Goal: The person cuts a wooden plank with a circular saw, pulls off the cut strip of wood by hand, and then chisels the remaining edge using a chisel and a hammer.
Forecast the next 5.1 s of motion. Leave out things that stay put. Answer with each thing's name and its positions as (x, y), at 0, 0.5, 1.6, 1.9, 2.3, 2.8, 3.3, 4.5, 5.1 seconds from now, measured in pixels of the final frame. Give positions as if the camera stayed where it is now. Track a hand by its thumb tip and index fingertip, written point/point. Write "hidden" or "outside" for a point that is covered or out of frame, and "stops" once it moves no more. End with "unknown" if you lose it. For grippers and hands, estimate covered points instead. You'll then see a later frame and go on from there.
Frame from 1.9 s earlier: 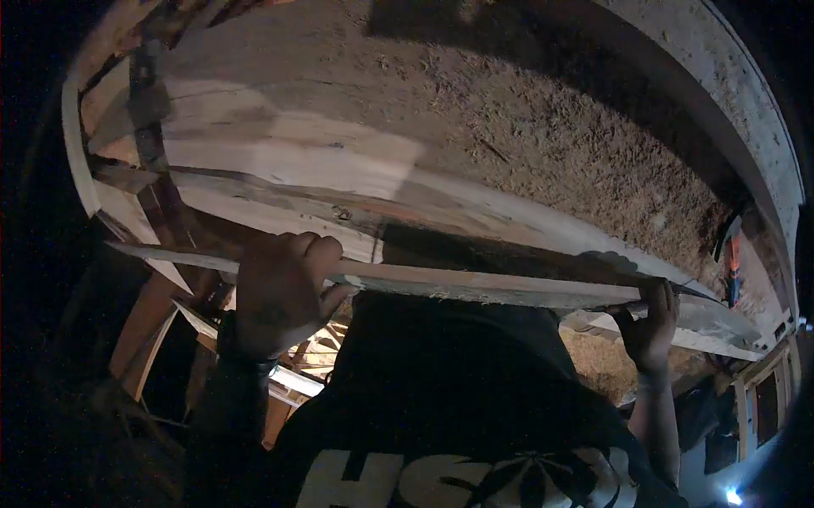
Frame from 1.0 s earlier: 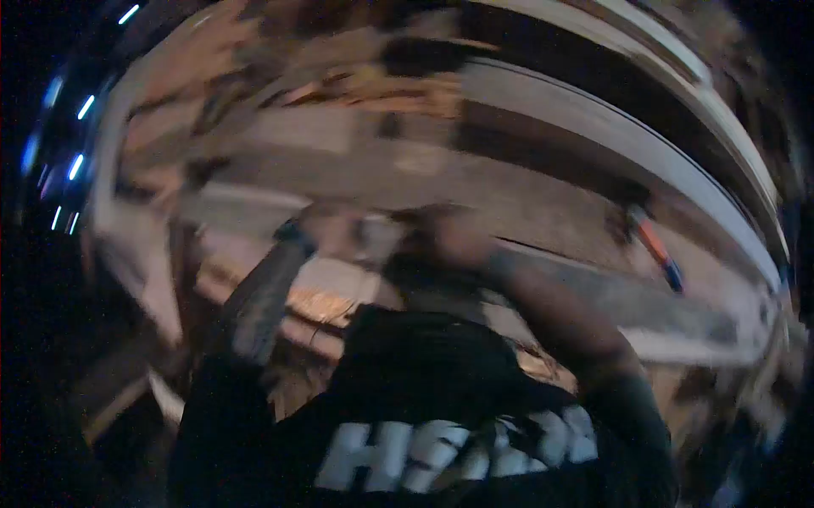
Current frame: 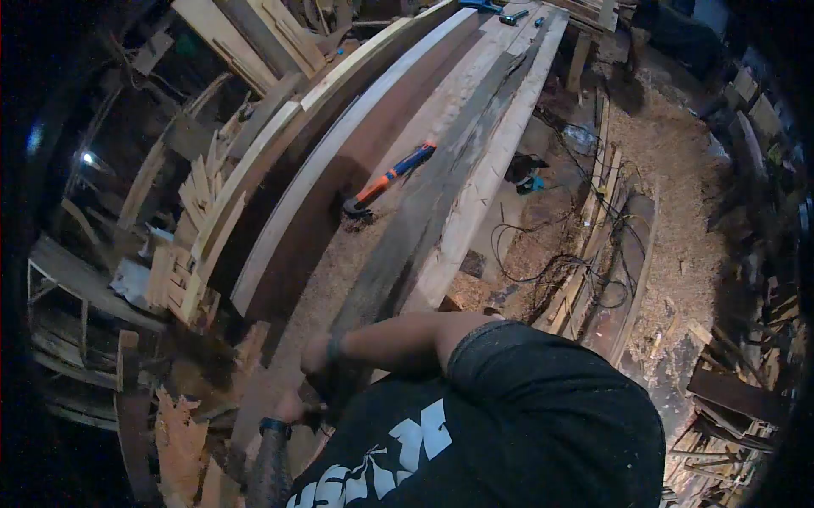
orange and blue claw hammer: (387, 180) (387, 180) (387, 180) (387, 180) (387, 180) (383, 180) (460, 118) (459, 117) (454, 123)
blue-handled chisel: (538, 23) (538, 23) (538, 23) (538, 23) (538, 23) (538, 23) (538, 23) hidden (527, 35)
left hand: (326, 405)/(309, 393) (328, 422)/(316, 406) (321, 424)/(309, 410) (321, 396)/(315, 392) (271, 349)/(265, 357) (399, 318)/(382, 328) (477, 231)/(464, 228) (485, 114)/(469, 105) (488, 109)/(470, 105)
right hand: (316, 376)/(312, 369) (323, 393)/(316, 380) (326, 348)/(338, 327) (332, 332)/(324, 317) (362, 232)/(358, 209) (388, 176)/(388, 168) (501, 120)/(500, 106) (532, 30)/(533, 25) (537, 43)/(534, 41)

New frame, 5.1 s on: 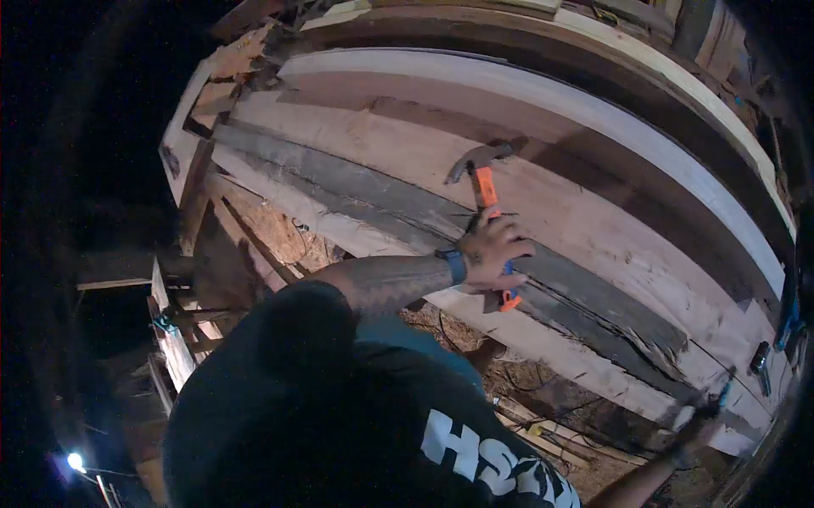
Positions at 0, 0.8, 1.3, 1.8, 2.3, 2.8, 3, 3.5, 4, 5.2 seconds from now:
orange and blue claw hammer: (492, 222) (475, 215) (475, 215) (480, 214) (251, 349) (207, 318) (289, 283) (298, 289) (295, 282) (289, 299)
blue-handled chisel: (725, 391) (304, 229) (291, 247) (321, 254) (294, 223) (304, 224) (302, 220) (300, 227) (307, 232) (308, 236)
left hand: (519, 283)/(530, 251) (306, 182)/(310, 143) (332, 271)/(344, 256) (340, 276)/(351, 276) (324, 257)/(326, 258) (334, 256)/(336, 252) (329, 257)/(331, 252) (326, 257)/(333, 253) (333, 259)/(337, 257) (337, 253)/(344, 251)
right hand: (707, 406)/(713, 401) (340, 276)/(349, 256) (320, 285)/(331, 259) (474, 256)/(495, 261) (279, 336)/(279, 341) (237, 310)/(237, 312) (285, 288)/(283, 294) (295, 297)/(294, 302) (289, 289)/(291, 296) (294, 288)/(293, 296)

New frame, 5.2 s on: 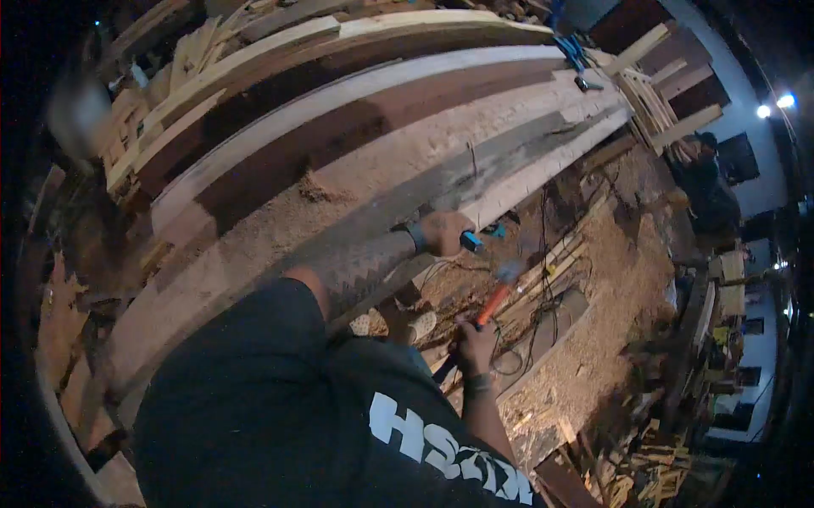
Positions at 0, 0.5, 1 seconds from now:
orange and blue claw hammer: (481, 320) (452, 294) (476, 307)
right hand: (464, 320)/(469, 327) (432, 303)/(439, 311) (455, 310)/(457, 319)

